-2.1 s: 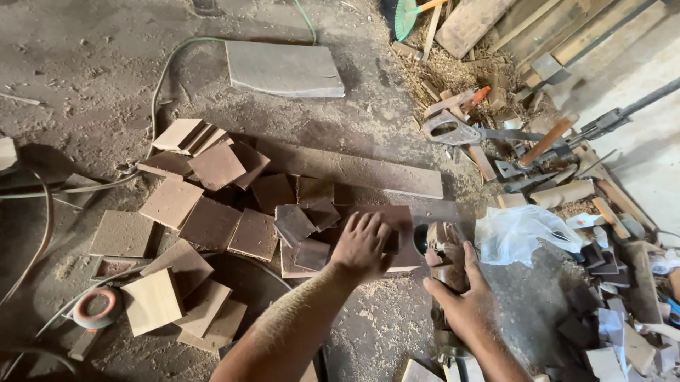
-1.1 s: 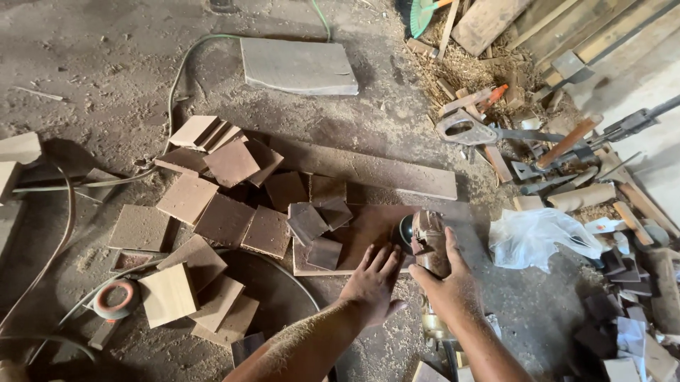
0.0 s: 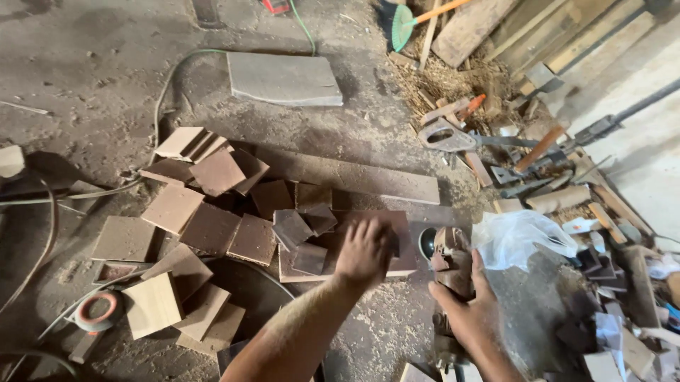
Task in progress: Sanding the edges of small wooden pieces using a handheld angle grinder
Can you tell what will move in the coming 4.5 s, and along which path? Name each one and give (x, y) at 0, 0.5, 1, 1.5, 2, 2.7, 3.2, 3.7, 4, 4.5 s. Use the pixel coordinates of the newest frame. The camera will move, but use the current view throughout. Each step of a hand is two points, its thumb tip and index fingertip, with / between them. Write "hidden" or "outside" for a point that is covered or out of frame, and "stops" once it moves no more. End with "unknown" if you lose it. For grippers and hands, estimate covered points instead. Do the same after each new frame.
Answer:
angle grinder: (453, 279) (460, 301) (458, 306) (450, 306) (446, 293) (411, 266) stops
small dark wooden block: (389, 242) (391, 239) (390, 239) (391, 237) (380, 241) (367, 245) stops
left hand: (389, 248)/(392, 228) (393, 253)/(389, 236) (387, 233)/(398, 224) (387, 251)/(377, 230) (379, 289)/(379, 250) (384, 297)/(372, 252) stops
right hand: (435, 290)/(477, 253) (441, 314)/(484, 280) (439, 315)/(479, 286) (433, 317)/(473, 288) (430, 303)/(477, 270) (394, 278)/(429, 231) (389, 278)/(427, 232) (385, 277)/(419, 231) (389, 275)/(429, 232) (390, 277)/(427, 231)

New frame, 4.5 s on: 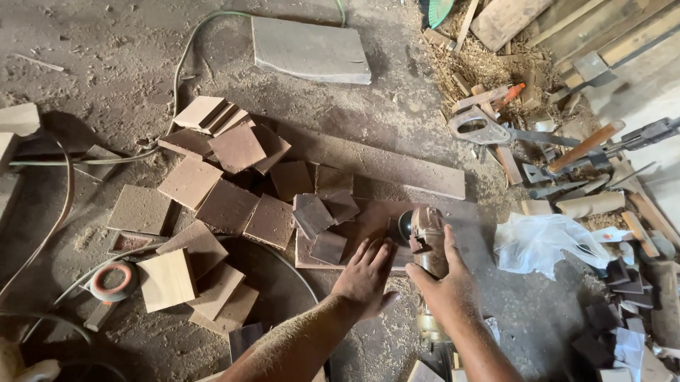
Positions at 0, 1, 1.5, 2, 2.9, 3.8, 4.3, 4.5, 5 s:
angle grinder: (430, 259) (421, 252) (420, 252) (431, 259) (424, 254) (469, 286) (468, 282) (461, 275) (449, 263)
small dark wooden block: (384, 236) (383, 236) (382, 236) (384, 236) (383, 236) (401, 233) stops
left hand: (398, 292)/(392, 243) (398, 294)/(393, 244) (397, 295)/(392, 247) (397, 297)/(392, 246) (397, 300)/(392, 248) (386, 245)/(398, 213) (411, 254)/(401, 229) (419, 280)/(404, 237) (411, 291)/(407, 247)
right hand: (412, 270)/(454, 226) (405, 261)/(444, 217) (399, 261)/(443, 217) (414, 269)/(455, 226) (402, 258)/(449, 218) (448, 298)/(496, 261) (448, 291)/(495, 258) (440, 283)/(489, 248) (430, 269)/(475, 232)

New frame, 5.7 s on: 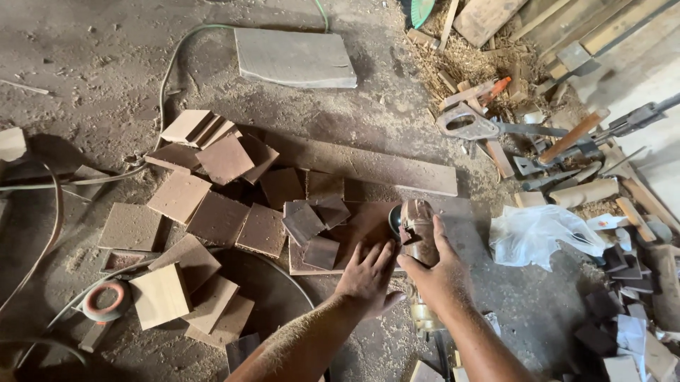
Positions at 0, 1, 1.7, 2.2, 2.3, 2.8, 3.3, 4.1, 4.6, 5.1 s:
angle grinder: (421, 250) (425, 254) (422, 252) (422, 253) (424, 253) (423, 253) (428, 255) (434, 265) (487, 299) (513, 305)
small dark wooden block: (391, 237) (390, 236) (390, 237) (390, 237) (390, 237) (390, 237) (391, 238) (395, 234) (400, 225) (404, 233)
left hand: (404, 294)/(395, 253) (403, 297)/(397, 253) (402, 295)/(396, 251) (401, 297)/(397, 249) (400, 298)/(395, 252) (400, 298)/(397, 252) (399, 298)/(399, 250) (399, 286)/(383, 261) (399, 235)/(389, 218) (395, 251)/(406, 224)
right hand: (403, 261)/(442, 216) (404, 263)/(445, 219) (403, 261)/(443, 217) (405, 263)/(442, 219) (406, 263)/(445, 219) (405, 261)/(445, 217) (410, 266)/(450, 223) (417, 275)/(456, 232) (465, 312)/(513, 273) (497, 313)/(542, 272)

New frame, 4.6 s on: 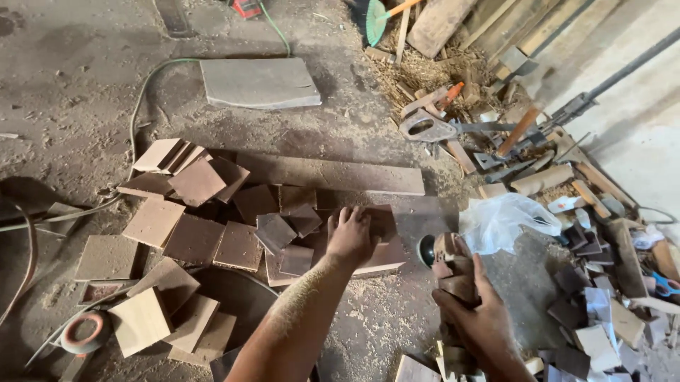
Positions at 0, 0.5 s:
angle grinder: (456, 284) (478, 286)
left hand: (374, 235)/(365, 220) (372, 250)/(380, 224)
right hand: (435, 298)/(478, 257) (462, 295)/(502, 253)

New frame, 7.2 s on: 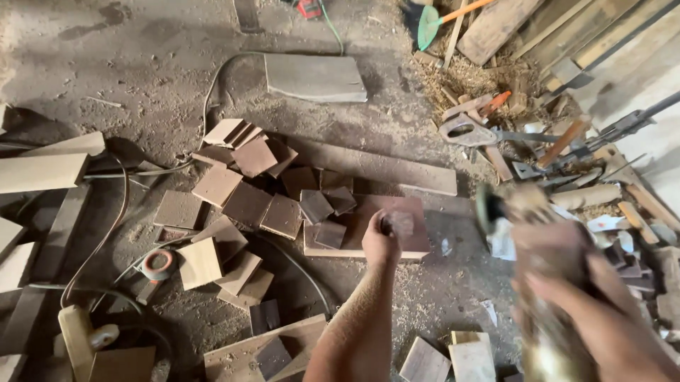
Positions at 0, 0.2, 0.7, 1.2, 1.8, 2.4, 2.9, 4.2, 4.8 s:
angle grinder: (550, 276) (469, 242) (429, 258) (421, 262) (418, 262) (422, 261) (415, 257) (414, 253) (410, 248)
small dark wooden block: (397, 224) (383, 226) (384, 234) (382, 238) (377, 237) stops
left hand: (394, 227)/(385, 212) (385, 237)/(374, 214) (381, 249)/(368, 212) (384, 251)/(359, 206) (385, 251)/(353, 204) (384, 253)/(352, 204) (384, 252)/(352, 205) (383, 252)/(352, 206) (381, 253)/(353, 211)
right hand: (537, 287)/(533, 252) (442, 247)/(471, 208) (404, 274)/(434, 227) (407, 279)/(431, 226) (404, 281)/(428, 230) (403, 277)/(435, 228) (399, 275)/(429, 226) (397, 268)/(428, 220) (387, 259)/(414, 218)

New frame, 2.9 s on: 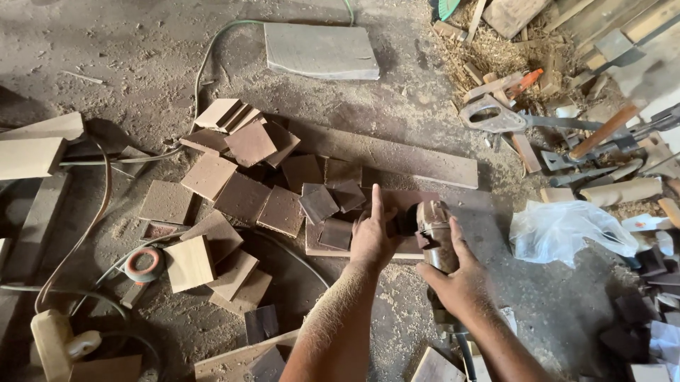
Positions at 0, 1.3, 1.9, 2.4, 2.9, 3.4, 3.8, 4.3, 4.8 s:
angle grinder: (440, 251) (439, 247) (436, 241) (436, 253) (437, 243) (440, 253) (436, 251) (440, 246) (474, 254)
small dark wooden block: (397, 224) (396, 225) (395, 226) (396, 224) (397, 225) (396, 224) (397, 225) (397, 224) (413, 224)
left hand: (404, 240)/(373, 187) (402, 240)/(372, 188) (400, 240)/(372, 193) (404, 237)/(369, 188) (401, 238)/(371, 189) (403, 240)/(371, 188) (404, 238)/(371, 189) (404, 239)/(371, 188) (419, 241)/(408, 215)
right hand: (420, 270)/(458, 218) (419, 262)/(458, 211) (409, 252)/(443, 208) (417, 268)/(458, 218) (417, 256)/(457, 207) (420, 267)/(463, 220) (417, 267)/(457, 217) (422, 261)/(463, 211) (454, 263)/(504, 224)

